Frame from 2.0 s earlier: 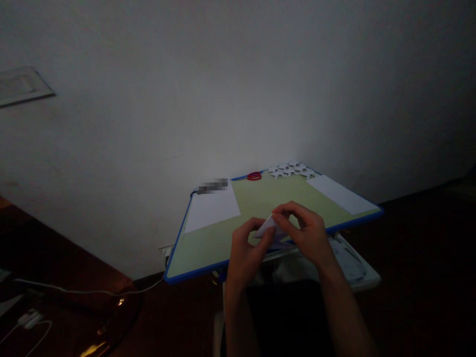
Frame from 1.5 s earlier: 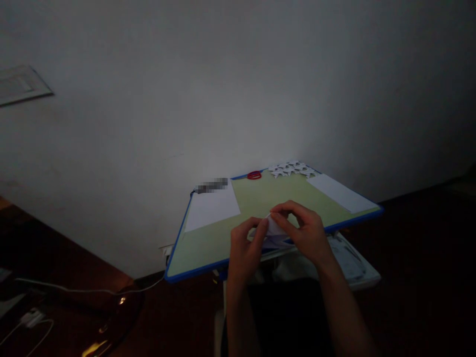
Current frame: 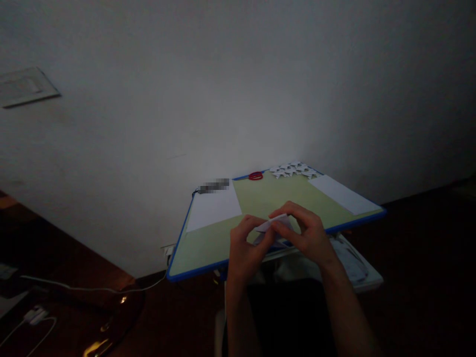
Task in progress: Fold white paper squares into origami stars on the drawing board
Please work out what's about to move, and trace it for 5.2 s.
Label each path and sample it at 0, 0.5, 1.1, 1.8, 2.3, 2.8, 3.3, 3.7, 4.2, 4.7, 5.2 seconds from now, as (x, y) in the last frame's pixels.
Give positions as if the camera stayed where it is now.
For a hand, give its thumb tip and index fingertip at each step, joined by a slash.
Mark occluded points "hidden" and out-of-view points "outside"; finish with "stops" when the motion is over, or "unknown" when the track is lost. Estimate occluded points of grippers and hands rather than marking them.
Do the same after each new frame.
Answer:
left hand: (275, 227)/(274, 232) (277, 232)/(270, 229) (276, 225)/(273, 223) (275, 233)/(268, 222) (272, 227)/(270, 219) (271, 223)/(270, 225) (269, 224)/(269, 224) (272, 223)/(271, 226) (271, 222)/(270, 229) (273, 224)/(272, 230) (278, 228)/(276, 230)
right hand: (274, 225)/(273, 221) (278, 214)/(279, 217) (277, 213)/(278, 214) (275, 213)/(276, 215) (275, 213)/(276, 215) (274, 214)/(275, 216) (272, 222)/(275, 214) (271, 221)/(273, 214) (271, 219)/(273, 216) (273, 214)/(276, 219) (279, 212)/(280, 221)

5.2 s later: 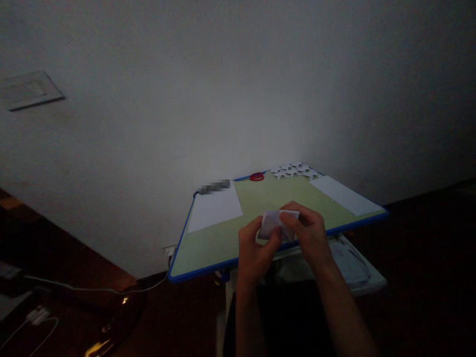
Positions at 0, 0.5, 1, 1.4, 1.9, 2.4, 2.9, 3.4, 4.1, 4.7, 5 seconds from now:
folded white origami paper: (277, 224) (270, 226) (265, 225) (264, 227) (264, 229) (266, 225) (266, 226) (265, 224) (266, 224) (264, 221) (264, 220)
left hand: (279, 229)/(277, 232) (272, 226)/(270, 234) (268, 224)/(266, 230) (268, 222)/(269, 226) (267, 222)/(268, 225) (268, 225)/(269, 226) (269, 223)/(269, 225) (267, 220)/(266, 221) stops
right hand: (280, 214)/(282, 222) (274, 220)/(275, 224) (274, 217)/(270, 216) (271, 222)/(267, 219) (271, 222)/(267, 220) (273, 219)/(270, 217) (274, 219)/(269, 217) (268, 215)/(267, 215) stops

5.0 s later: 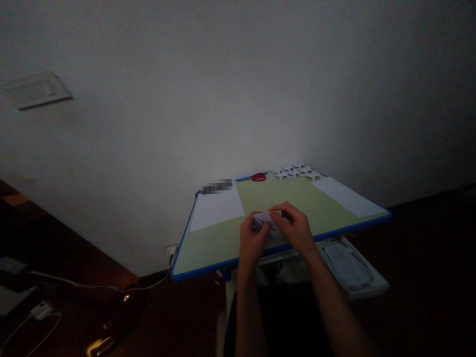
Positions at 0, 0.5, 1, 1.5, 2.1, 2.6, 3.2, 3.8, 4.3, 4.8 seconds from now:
right hand: (271, 213)/(270, 214) (272, 212)/(270, 213) (271, 213)/(270, 214) (271, 213)/(270, 214) (270, 215)/(268, 216) (269, 217)/(269, 218) (272, 219)/(273, 224) (270, 219)/(270, 223) (273, 220)/(272, 222) (275, 216)/(266, 214)

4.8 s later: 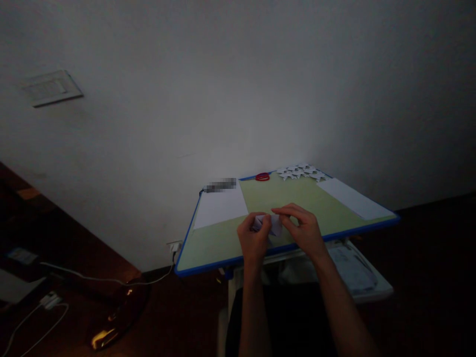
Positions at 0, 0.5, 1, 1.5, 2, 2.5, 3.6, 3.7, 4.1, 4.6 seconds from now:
folded white origami paper: (269, 224) (268, 223) (269, 218) (271, 217) (272, 219) (274, 217) (269, 219) (271, 223) (276, 227) (278, 232)
left hand: (268, 216)/(269, 219) (265, 215)/(266, 217) (265, 213)/(259, 211) (266, 213)/(263, 210) (270, 214)/(265, 213) (272, 216)/(271, 211) (270, 215)/(268, 210) (271, 216)/(270, 211) (276, 219)/(274, 211) (279, 221)/(280, 215)
right hand: (280, 215)/(271, 213) (283, 216)/(273, 212) (276, 215)/(271, 210) (281, 210)/(279, 204) (280, 209)/(280, 205) (277, 211)/(279, 211) (276, 227)/(269, 222) (282, 232)/(271, 222) (285, 231)/(277, 226) (286, 237)/(279, 234)

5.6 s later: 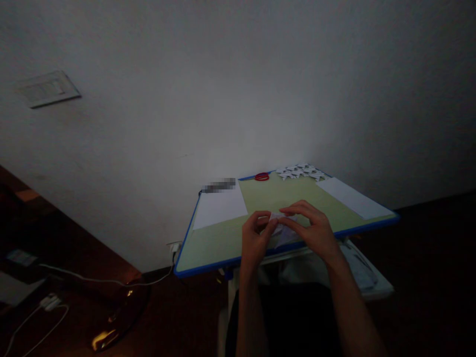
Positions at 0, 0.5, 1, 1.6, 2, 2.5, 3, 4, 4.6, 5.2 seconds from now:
left hand: (279, 220)/(274, 217) (276, 217)/(273, 218) (272, 218)/(271, 216) (272, 219)/(273, 221) (271, 219)/(273, 220) (271, 219)/(271, 220) (269, 219)/(270, 220) (272, 217)/(271, 217) (268, 214)/(266, 214) (269, 214)/(266, 215)
right hand: (280, 219)/(279, 212) (279, 219)/(274, 214) (278, 220)/(274, 211) (279, 221)/(279, 221) (278, 221)/(278, 222) (278, 223)/(282, 224) (278, 222)/(281, 225) (276, 224)/(277, 220) (274, 224)/(271, 212) (276, 223)/(276, 213)

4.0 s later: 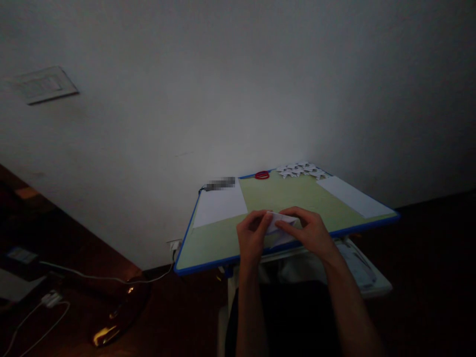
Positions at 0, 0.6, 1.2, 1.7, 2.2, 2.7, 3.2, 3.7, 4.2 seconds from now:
folded white origami paper: (280, 225) (276, 222) (276, 221) (276, 223) (273, 214) (277, 214) (280, 215) (277, 217) (274, 220)
left hand: (272, 216)/(271, 215) (267, 212)/(266, 212) (269, 212)/(266, 213) (273, 215)/(271, 216) (261, 211)/(252, 210) (267, 213)/(262, 209) (275, 217)/(273, 211) (274, 223)/(272, 223) (271, 227)/(271, 234)
right hand: (276, 223)/(277, 218) (273, 222)/(271, 211) (275, 221)/(275, 212) (275, 221)/(276, 214) (281, 222)/(282, 190) (279, 216)/(279, 205) (278, 220)/(282, 217) (276, 223)/(281, 195) (273, 227)/(275, 204)

